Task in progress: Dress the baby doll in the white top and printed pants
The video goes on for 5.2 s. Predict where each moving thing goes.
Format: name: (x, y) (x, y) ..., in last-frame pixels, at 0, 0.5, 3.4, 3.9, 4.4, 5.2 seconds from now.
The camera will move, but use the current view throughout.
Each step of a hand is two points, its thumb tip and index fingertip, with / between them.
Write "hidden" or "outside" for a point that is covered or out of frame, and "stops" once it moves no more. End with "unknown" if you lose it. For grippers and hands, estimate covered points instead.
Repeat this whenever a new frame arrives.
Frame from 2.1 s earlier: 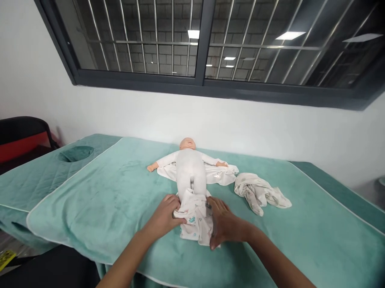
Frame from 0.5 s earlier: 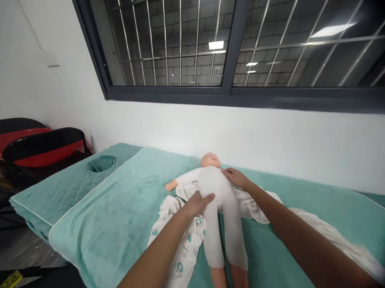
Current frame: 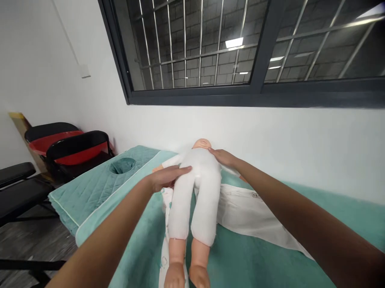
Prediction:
baby doll: (199, 170) (163, 170) (163, 175) stops
left hand: (192, 168)/(193, 175) (154, 169)/(156, 172) outside outside (341, 225)/(334, 220) outside/(337, 237)
right hand: (209, 147)/(209, 155) (175, 161)/(177, 159) outside unknown

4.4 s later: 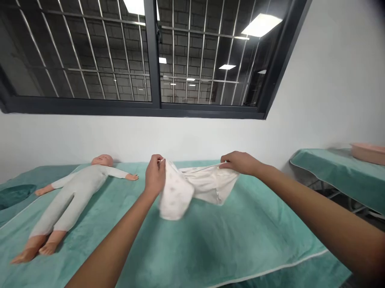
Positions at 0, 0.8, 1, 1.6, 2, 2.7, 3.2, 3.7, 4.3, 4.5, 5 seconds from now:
white long-sleeved baby top: (202, 184) (194, 163) (172, 199) (141, 229) (147, 239) (150, 221) (153, 212) (167, 210) (172, 208) (168, 206) (166, 198)
white pants with pale print: (242, 212) (250, 208) stops
left hand: (164, 161)/(164, 161) (183, 177)/(175, 170) (169, 179)/(169, 169) (141, 196)/(140, 203) (156, 218)/(159, 220) (131, 208)/(128, 214) (114, 192)/(117, 187) (119, 193)/(118, 194) (154, 200)/(161, 191) (155, 196)/(159, 191) (157, 188)/(156, 181)
right hand: (220, 165)/(224, 167) (199, 119)/(202, 128) (180, 143)/(182, 151) (216, 204)/(217, 198) (172, 211)/(168, 199) (181, 194)/(182, 193) (191, 183)/(181, 175) (212, 181)/(207, 177) (184, 188)/(180, 183) (177, 192)/(177, 187) (176, 183)/(176, 178)

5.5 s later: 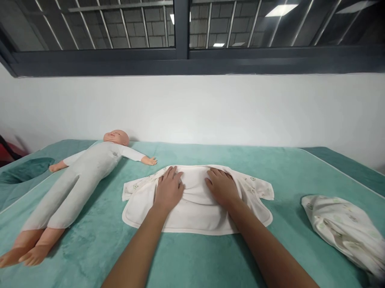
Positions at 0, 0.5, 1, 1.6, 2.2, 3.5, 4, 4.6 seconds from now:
baby doll: (94, 162) (94, 162) (94, 162) (94, 162) (94, 162) (95, 160) (149, 162) (209, 191)
white long-sleeved baby top: (196, 200) (194, 197) (197, 196) (196, 198) (199, 201) (204, 200) stops
left hand: (180, 184)/(183, 175) (164, 236)/(180, 223) (154, 245)/(160, 248) (126, 189)/(127, 183) (143, 187)/(148, 181) (70, 163)/(85, 167) (126, 175)/(139, 168) (196, 204)/(196, 201)
right hand: (208, 179)/(206, 175) (210, 227)/(206, 213) (225, 243)/(223, 244) (261, 185)/(264, 180) (250, 185)/(246, 179) (104, 139)/(118, 146) (158, 131)/(166, 141) (214, 160)/(214, 168)

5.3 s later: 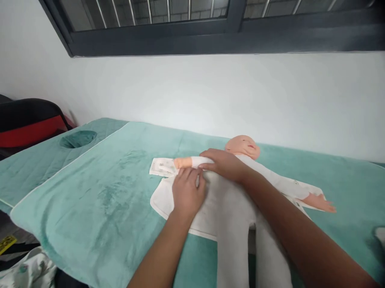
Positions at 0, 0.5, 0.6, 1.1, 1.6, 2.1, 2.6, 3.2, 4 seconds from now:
baby doll: (244, 196) (247, 200) (246, 199) (258, 196) (262, 201) (262, 201) (231, 192) (223, 187) (223, 190)
white long-sleeved baby top: (205, 208) (201, 205) (201, 206) (206, 204) (214, 198) (310, 241) (276, 227) (261, 210) (273, 203)
left hand: (200, 178)/(202, 174) (179, 164)/(180, 168) (182, 164)/(183, 168) (207, 162)/(206, 168) (230, 150)/(231, 156) (291, 161)/(291, 165) (278, 187)/(275, 174) (272, 181)/(261, 175) unknown
right hand: (200, 165)/(200, 163) (203, 170)/(204, 169) (202, 169)/(205, 169) (255, 156)/(253, 165) (255, 180)/(257, 178) (257, 182)/(249, 177) (268, 199)/(260, 196) (299, 174)/(298, 183) (291, 227)/(258, 191)

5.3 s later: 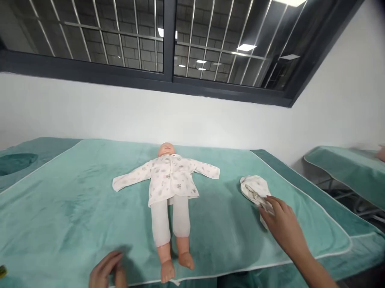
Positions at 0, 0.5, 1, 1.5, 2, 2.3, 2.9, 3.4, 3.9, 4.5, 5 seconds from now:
white pants with pale print: (257, 194) (231, 207) (139, 264) (130, 269) (140, 267) (118, 254) (143, 247) (155, 251) (149, 257) (163, 254) (175, 281)
right hand: (258, 209)/(260, 200) (234, 207)/(228, 195) (163, 247)/(162, 254) (165, 251)/(158, 233) (149, 222)/(150, 221) (162, 259)/(161, 251) (156, 231)/(151, 223) (172, 178)/(165, 182) (164, 235)/(161, 234) (180, 200)/(168, 205) (190, 264)/(182, 258)

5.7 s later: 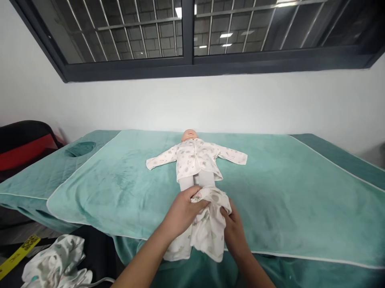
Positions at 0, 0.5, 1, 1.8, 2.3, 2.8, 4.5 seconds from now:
white pants with pale print: (205, 222) (202, 210) (202, 206) (194, 211) (186, 205) (187, 209) (190, 230)
left hand: (209, 198)/(209, 199) (206, 176)/(202, 184) (203, 176)/(198, 181) (197, 181)/(197, 189) (184, 173)/(184, 173) (191, 201)/(194, 194) (173, 228)/(170, 219)
right hand: (217, 205)/(214, 198) (216, 187)/(207, 185) (219, 177)/(215, 179) (199, 190)/(204, 191) (193, 189)/(191, 186) (193, 180)/(194, 181) unknown

